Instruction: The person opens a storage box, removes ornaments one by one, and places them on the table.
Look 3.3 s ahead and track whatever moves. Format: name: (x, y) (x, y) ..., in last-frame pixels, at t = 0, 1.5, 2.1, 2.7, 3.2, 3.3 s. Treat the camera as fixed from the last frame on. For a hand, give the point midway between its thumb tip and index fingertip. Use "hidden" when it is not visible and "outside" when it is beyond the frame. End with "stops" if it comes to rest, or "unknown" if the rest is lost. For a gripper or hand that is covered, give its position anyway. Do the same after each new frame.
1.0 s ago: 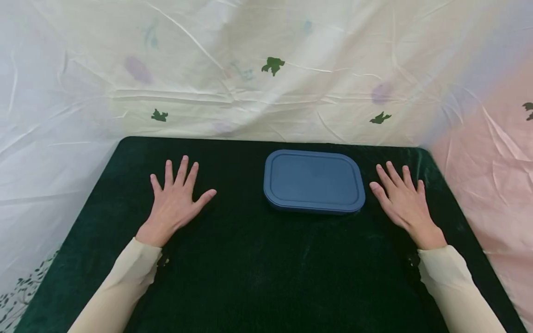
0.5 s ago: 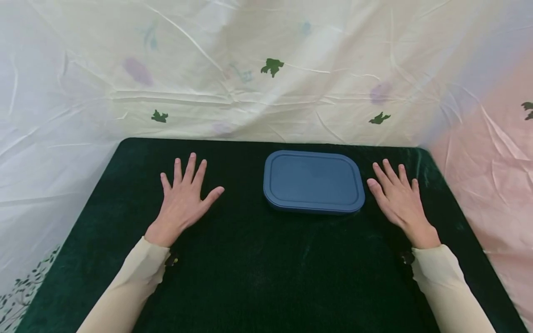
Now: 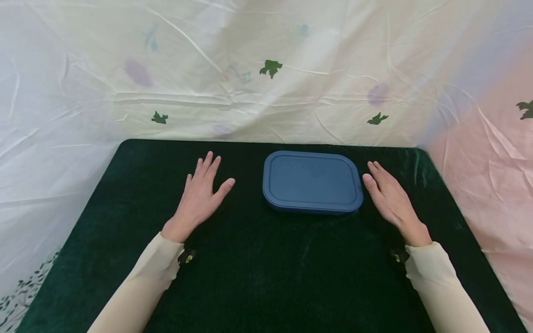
left hand: (227, 167) (265, 178) (266, 178) (267, 177) (263, 174) (261, 173)
right hand: (368, 170) (359, 177) (360, 176) (361, 175) stops

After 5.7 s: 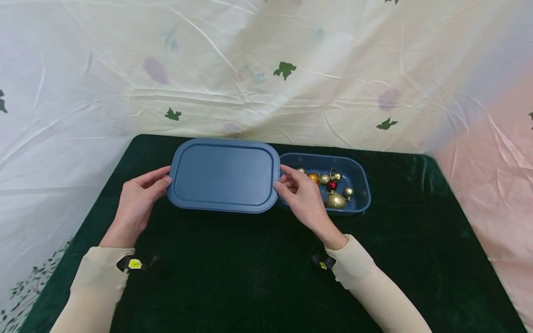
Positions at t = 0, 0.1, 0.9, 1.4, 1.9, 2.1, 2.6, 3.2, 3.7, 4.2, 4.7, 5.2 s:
blue plastic box lid: (224, 176) (220, 176) (195, 183) (193, 188) (195, 191) stops
left hand: (172, 171) (167, 171) (147, 178) (148, 184) (151, 189) (152, 189) (175, 179) (230, 177) (260, 177) (277, 176) (284, 178) unknown
right hand: (278, 175) (273, 176) (244, 183) (239, 187) (239, 191) (239, 192) (250, 195) (287, 194) (308, 191) stops

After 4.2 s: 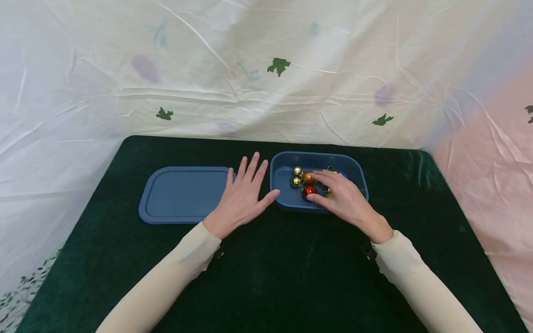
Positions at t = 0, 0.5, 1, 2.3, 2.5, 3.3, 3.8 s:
larger shiny red ball ornament: (310, 192) (310, 192) (309, 191) (309, 206) (305, 215) (296, 229) (294, 232)
right hand: (309, 187) (308, 189) (309, 190) (311, 208) (307, 217) (296, 230) (294, 232)

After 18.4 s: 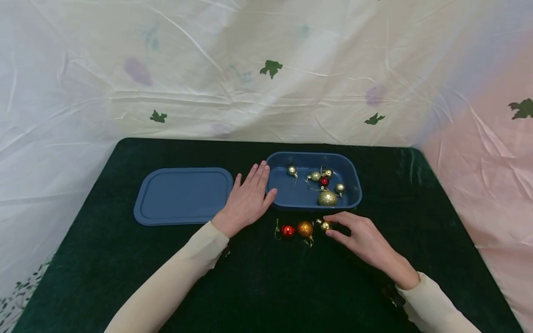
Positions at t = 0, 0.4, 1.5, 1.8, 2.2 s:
right hand: (326, 226) (323, 228) (326, 224) (330, 215) (325, 200)

